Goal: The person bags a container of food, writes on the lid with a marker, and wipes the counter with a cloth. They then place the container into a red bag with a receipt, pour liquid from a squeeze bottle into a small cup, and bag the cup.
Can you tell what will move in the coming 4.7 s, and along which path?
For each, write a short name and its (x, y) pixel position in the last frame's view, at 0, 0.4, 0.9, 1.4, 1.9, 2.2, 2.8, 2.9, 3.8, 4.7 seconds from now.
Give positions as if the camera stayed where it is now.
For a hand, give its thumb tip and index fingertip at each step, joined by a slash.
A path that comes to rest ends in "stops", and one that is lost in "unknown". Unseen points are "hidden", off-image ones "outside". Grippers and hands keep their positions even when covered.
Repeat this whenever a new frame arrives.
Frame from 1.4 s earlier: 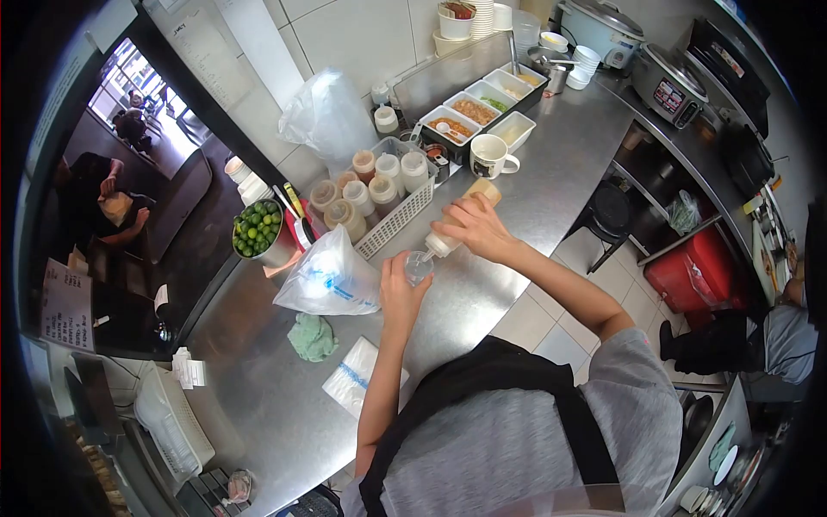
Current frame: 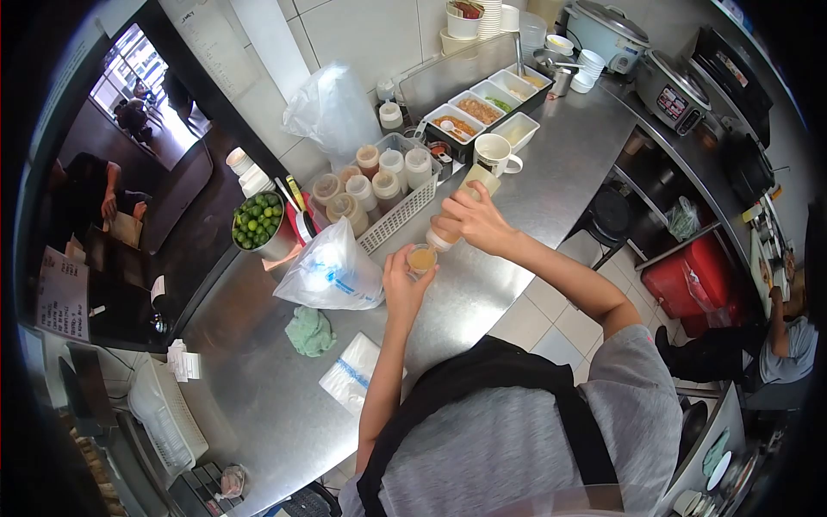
squeeze bottle of amber sauce: (464, 209) (464, 209) (463, 228) (469, 201) stops
small clear plastic sauce cup: (421, 260) (421, 259) (428, 257) (445, 273) (443, 271) (441, 270) (435, 274) (435, 275) (440, 272) (430, 256)
left hand: (435, 269)/(412, 248) (435, 269)/(412, 248) (441, 267)/(420, 245) (441, 287)/(448, 259) (453, 287)/(419, 256) (449, 282)/(412, 254) (446, 284)/(413, 254) (445, 282)/(414, 253) (438, 277)/(433, 266) (425, 299)/(418, 281)
right hand: (455, 225)/(443, 223) (456, 223)/(442, 222) (467, 239)/(452, 221) (467, 215)/(471, 180) (444, 241)/(440, 230) (430, 248)/(418, 234) (449, 278)/(440, 271) (448, 278)/(440, 271) (449, 271)/(442, 263) (286, 216)/(288, 211)

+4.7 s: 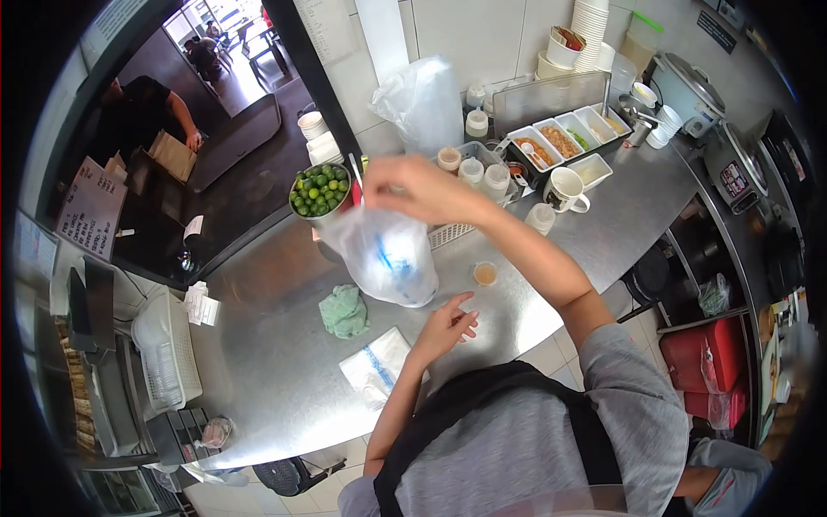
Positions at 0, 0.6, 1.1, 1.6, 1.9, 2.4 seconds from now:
small clear plastic bag: (358, 181) (425, 300) (477, 355) (471, 378) (483, 360) (460, 328)
left hand: (475, 315)/(471, 295) (424, 313)/(419, 276) (443, 348)/(438, 352) (421, 376)/(443, 373) (466, 386)/(463, 382) (440, 337)/(441, 329)
right hand: (374, 203)/(376, 198) (467, 363)/(432, 341) (487, 337)/(477, 339) (508, 344)/(488, 353) (503, 350)/(498, 353) (496, 266)/(496, 261)

